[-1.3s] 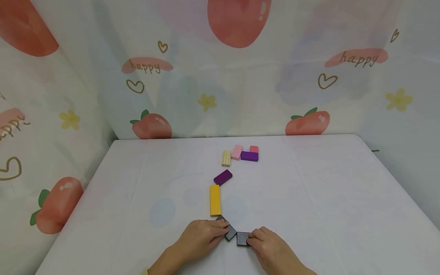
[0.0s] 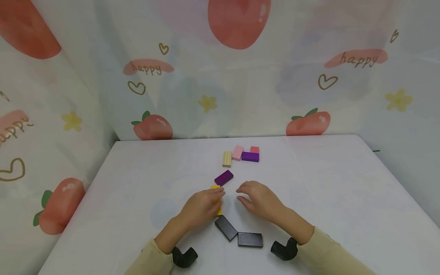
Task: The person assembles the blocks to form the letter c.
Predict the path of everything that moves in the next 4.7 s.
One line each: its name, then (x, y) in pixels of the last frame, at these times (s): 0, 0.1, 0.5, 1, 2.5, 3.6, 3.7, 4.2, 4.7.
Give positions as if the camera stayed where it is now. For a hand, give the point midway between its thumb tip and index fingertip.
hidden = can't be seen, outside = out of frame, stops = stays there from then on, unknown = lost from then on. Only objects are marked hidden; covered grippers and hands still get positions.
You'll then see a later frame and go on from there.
natural wood block: (228, 159) (228, 159) (228, 159) (228, 159) (232, 161) (240, 170) (241, 170) (242, 174) (243, 175)
left hand: (232, 198) (232, 195) (234, 182) (235, 178) (236, 182) stops
right hand: (245, 196) (243, 192) (243, 177) (240, 169) (241, 167) (250, 177) stops

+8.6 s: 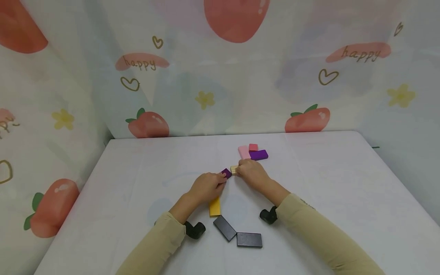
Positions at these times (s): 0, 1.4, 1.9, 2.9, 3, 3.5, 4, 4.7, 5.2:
left hand: (235, 181) (234, 179) (234, 178) (232, 190) (234, 194) (247, 215) (257, 240) (258, 246) (257, 247)
right hand: (245, 172) (244, 173) (243, 171) (261, 161) (263, 161) (267, 161) (267, 160) (265, 159) (268, 165)

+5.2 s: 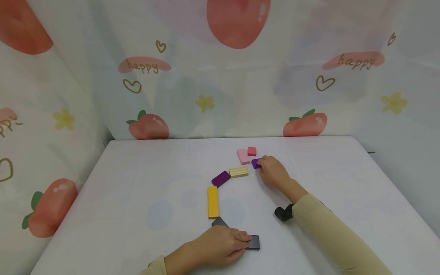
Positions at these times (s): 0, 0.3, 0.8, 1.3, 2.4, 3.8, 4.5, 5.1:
bright violet block: (259, 163) (260, 166) (262, 173) (263, 180) (266, 192) (270, 214) (272, 224) (271, 230)
right hand: (267, 168) (269, 171) (271, 177) (270, 185) (273, 199) (279, 221) (279, 230) (277, 238)

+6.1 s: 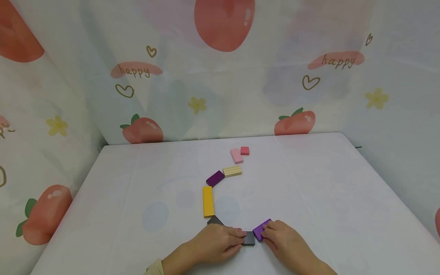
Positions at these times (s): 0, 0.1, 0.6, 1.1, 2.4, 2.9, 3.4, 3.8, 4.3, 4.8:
right hand: (270, 237) (269, 237) (269, 238) (269, 237) (272, 237) (268, 231) (257, 204) (252, 188) (249, 173) (246, 166)

